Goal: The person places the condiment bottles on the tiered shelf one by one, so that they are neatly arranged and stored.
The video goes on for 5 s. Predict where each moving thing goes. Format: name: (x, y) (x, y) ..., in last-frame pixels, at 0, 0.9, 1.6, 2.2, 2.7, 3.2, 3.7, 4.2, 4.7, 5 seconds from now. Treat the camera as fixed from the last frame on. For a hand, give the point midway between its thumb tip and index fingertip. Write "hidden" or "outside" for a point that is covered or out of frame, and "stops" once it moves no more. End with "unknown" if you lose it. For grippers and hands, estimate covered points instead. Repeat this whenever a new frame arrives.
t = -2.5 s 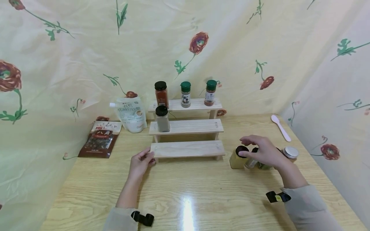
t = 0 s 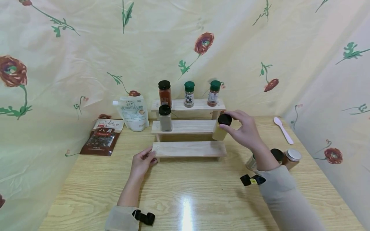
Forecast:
black-lidded jar of yellow powder: (221, 127) (201, 120) (191, 118) stops
green-capped bottle of pale seasoning: (252, 163) (252, 163) (252, 163) (252, 163) (252, 163) (252, 163) (252, 163) (252, 163) (260, 160) (259, 156)
right hand: (228, 120) (206, 112) (194, 109) (207, 115) (227, 130) (243, 136) (257, 142) (263, 152) (262, 154) (262, 150)

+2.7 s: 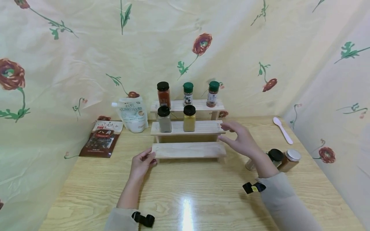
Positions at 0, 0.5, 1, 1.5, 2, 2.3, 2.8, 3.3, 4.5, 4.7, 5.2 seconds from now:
green-capped bottle of pale seasoning: (251, 164) (251, 164) (251, 164) (251, 164) (258, 161) (257, 156) (249, 144) (243, 131) (216, 119) stops
right hand: (226, 131) (242, 136) (256, 142) (262, 152) (262, 154) (262, 149) (256, 138) (250, 125) (221, 112) (221, 112) (227, 118)

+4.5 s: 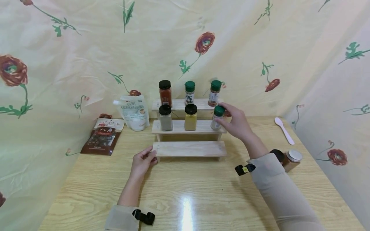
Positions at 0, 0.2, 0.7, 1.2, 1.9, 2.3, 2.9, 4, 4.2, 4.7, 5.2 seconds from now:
black-lidded jar of green herbs: (276, 157) (276, 157) (276, 157) (276, 157) (276, 157) (276, 157) (274, 162) (267, 157) (264, 154) (249, 150) (230, 148)
right hand: (223, 112) (223, 112) (229, 118) (242, 127) (259, 139) (270, 147) (278, 156) (273, 151) (269, 147) (254, 143) (237, 141)

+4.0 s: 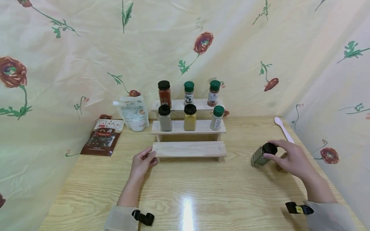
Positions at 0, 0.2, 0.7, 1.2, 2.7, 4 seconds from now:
black-lidded jar of green herbs: (264, 155) (260, 151) (245, 147) (228, 145) (194, 144) (177, 141)
right hand: (272, 150) (268, 147) (253, 142) (236, 141) (197, 140) (179, 136)

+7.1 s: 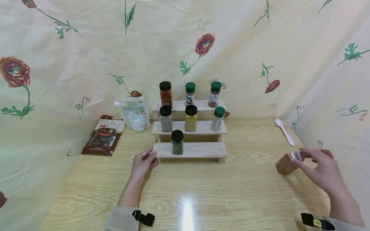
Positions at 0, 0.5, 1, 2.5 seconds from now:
silver-lidded jar of brown powder: (288, 163) (289, 162) (277, 159) (231, 142)
right hand: (301, 155) (300, 155) (285, 152) (237, 136)

